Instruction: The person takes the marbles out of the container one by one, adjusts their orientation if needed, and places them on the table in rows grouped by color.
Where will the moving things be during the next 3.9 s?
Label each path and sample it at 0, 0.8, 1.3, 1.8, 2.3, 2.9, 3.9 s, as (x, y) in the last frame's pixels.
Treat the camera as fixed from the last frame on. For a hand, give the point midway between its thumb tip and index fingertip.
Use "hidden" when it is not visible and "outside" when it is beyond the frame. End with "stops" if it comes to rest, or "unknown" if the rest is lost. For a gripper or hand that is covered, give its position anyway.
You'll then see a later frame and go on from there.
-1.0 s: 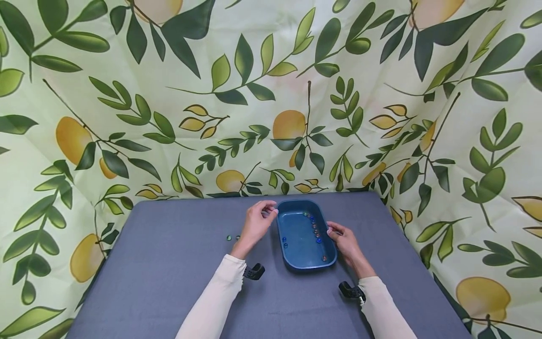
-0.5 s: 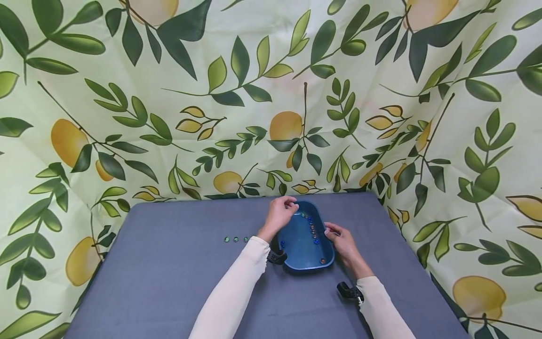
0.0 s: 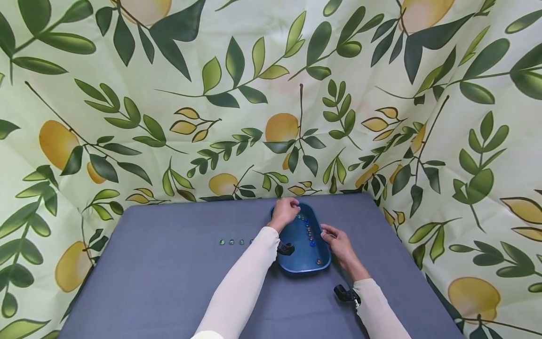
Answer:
green glass marble: (300, 218) (300, 218) (300, 218) (300, 219) (301, 220) (304, 215) (272, 225)
left hand: (302, 207) (299, 217) (303, 219) (304, 221) (304, 221) (309, 214) (275, 226)

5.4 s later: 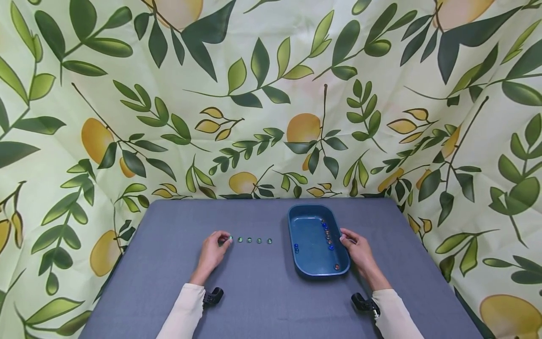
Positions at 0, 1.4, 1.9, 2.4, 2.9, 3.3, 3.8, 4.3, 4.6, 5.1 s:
left hand: (232, 240) (231, 232) (261, 226) (301, 221) (324, 219) (330, 227) (331, 239) (333, 242) (334, 243) (337, 245)

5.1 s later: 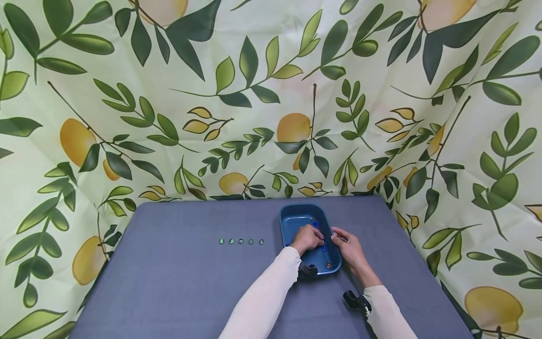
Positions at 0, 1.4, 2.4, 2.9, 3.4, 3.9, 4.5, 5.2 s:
amber glass marble: (322, 243) (307, 224) (262, 232) (260, 245) (261, 252) (261, 254) (262, 254) hidden
left hand: (328, 244) (310, 225) (265, 235) (262, 249) (263, 255) (264, 257) (264, 256) (282, 237)

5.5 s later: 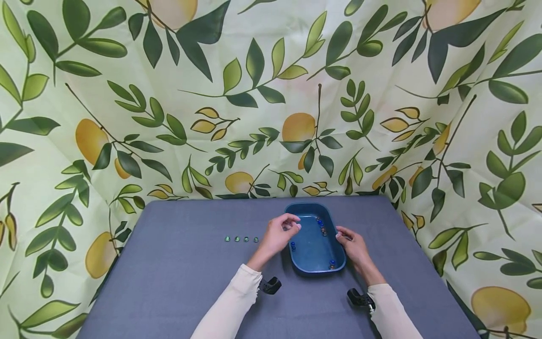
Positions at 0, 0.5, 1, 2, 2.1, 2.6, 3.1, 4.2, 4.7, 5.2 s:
amber glass marble: hidden hidden hidden hidden hidden (326, 239) (326, 239) (286, 223) (256, 234) (246, 246)
left hand: (303, 226) (321, 217) (324, 225) (329, 238) (329, 238) (331, 243) (331, 241) (289, 225) (259, 236) (248, 249)

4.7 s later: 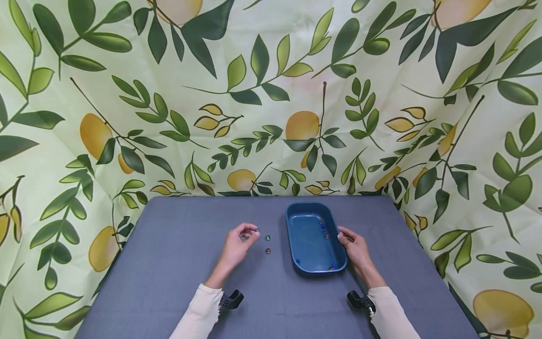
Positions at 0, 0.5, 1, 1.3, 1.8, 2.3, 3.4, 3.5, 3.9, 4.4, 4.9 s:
amber glass marble: (258, 232) (248, 244) (256, 247) stops
left hand: (260, 234) (250, 247) (257, 250) (258, 251) (259, 253) (260, 253) (256, 239) (259, 234) (287, 226) (308, 232) (312, 234)

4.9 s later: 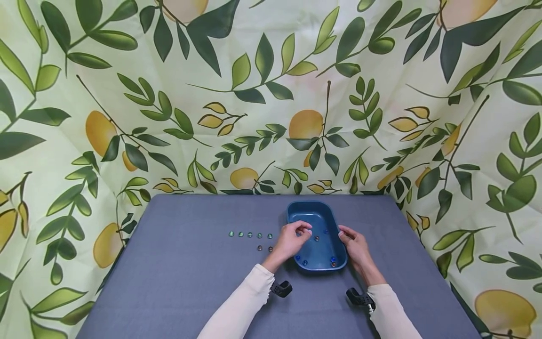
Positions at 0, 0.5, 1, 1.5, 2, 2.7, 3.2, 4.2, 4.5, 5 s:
amber glass marble: hidden hidden (327, 245) (327, 245) (330, 245) (333, 239) (324, 230) (283, 231) (267, 236) (253, 246)
left hand: (315, 233) (321, 230) (329, 238) (333, 245) (335, 246) (338, 241) (327, 231) (284, 233) (268, 238) (254, 248)

